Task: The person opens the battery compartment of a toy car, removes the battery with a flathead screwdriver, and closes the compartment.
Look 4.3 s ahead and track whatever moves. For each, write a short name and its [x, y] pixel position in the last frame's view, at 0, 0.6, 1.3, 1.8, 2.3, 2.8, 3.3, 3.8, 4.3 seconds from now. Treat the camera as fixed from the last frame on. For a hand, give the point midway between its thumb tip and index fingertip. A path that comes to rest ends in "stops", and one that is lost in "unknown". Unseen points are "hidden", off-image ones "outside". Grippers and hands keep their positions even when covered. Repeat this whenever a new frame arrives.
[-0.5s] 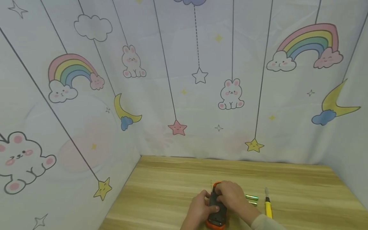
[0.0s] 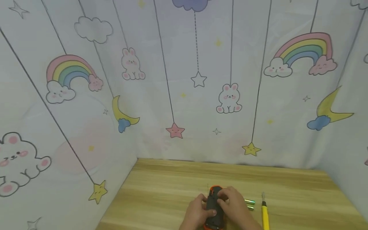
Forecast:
orange toy car: [215, 208] [215, 208] [215, 208] [214, 207] [215, 207] [220, 206] [221, 205] [220, 203] [220, 202]
left hand: [209, 205] [208, 205] [207, 201] [208, 201] [209, 199] [203, 195] [209, 203] [212, 200] [210, 196]
right hand: [213, 197] [212, 207] [208, 206] [207, 207] [211, 206] [214, 201] [217, 197] [220, 195] [218, 194]

